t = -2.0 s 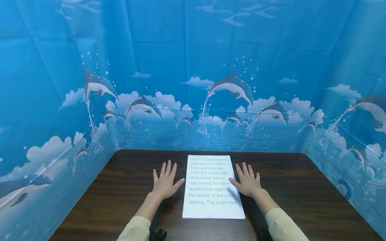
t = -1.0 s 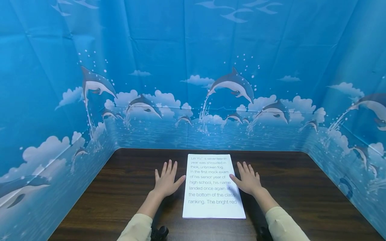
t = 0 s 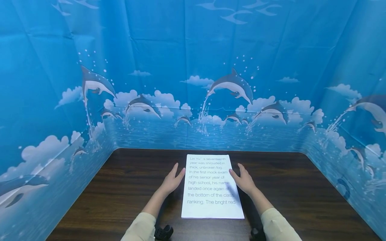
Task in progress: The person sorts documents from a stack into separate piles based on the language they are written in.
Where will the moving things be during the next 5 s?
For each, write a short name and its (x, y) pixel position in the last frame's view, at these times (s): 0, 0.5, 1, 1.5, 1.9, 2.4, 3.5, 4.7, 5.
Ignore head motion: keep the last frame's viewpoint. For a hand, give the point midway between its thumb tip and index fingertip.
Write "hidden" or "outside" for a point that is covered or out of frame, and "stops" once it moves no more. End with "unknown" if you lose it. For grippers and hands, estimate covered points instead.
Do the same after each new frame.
left hand: (176, 166) (175, 167) (176, 168) (177, 169) (177, 168) (177, 168) (184, 182) (177, 179) (175, 177)
right hand: (230, 167) (233, 168) (234, 169) (236, 170) (236, 169) (236, 171) (229, 181) (228, 179) (226, 178)

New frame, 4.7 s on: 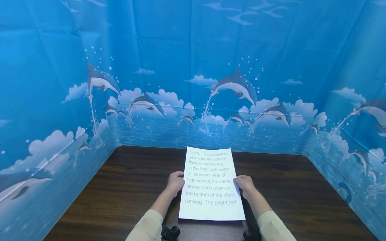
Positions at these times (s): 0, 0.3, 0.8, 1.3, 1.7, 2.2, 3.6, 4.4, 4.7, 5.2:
white sheet with English text: (210, 182) (208, 180) (202, 178) (196, 177) (191, 176) (182, 178) (163, 183) (156, 185) stops
left hand: (179, 177) (177, 176) (171, 174) (165, 173) (159, 172) (150, 175) (129, 179) (123, 181) stops
right hand: (230, 179) (227, 178) (222, 175) (217, 175) (212, 175) (203, 176) (185, 181) (179, 184) stops

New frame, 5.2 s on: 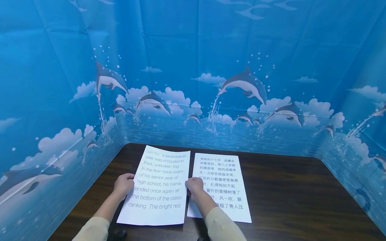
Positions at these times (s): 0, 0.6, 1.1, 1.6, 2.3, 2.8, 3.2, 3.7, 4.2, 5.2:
left hand: (128, 180) (129, 182) (131, 181) (131, 180) (127, 175) (128, 174) (134, 172) (140, 169) (151, 167) (166, 166)
right hand: (181, 183) (181, 184) (181, 184) (182, 181) (185, 181) (190, 179) (195, 176) (199, 173) (207, 171) (222, 172)

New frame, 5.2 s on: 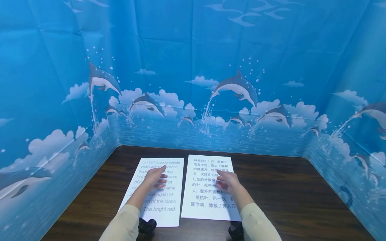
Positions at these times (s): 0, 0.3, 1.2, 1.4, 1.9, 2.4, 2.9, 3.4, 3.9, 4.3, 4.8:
left hand: (160, 168) (164, 169) (175, 170) (176, 170) (178, 172) (179, 172) (178, 172) (178, 173) (183, 181) (183, 184) (182, 185)
right hand: (215, 173) (222, 173) (233, 175) (236, 176) (239, 178) (236, 177) (237, 177) (236, 178) (231, 183) stops

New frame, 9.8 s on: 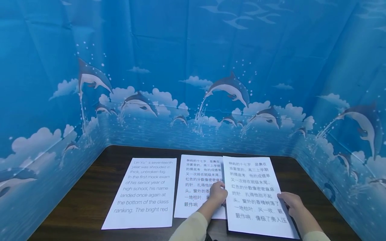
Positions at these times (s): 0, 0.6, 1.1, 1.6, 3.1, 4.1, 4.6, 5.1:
white sheet with Chinese text: (253, 193) (259, 197) (262, 200) stops
left hand: (221, 190) (227, 194) (230, 196) (231, 196) (230, 193) (229, 189) (225, 187) (218, 183)

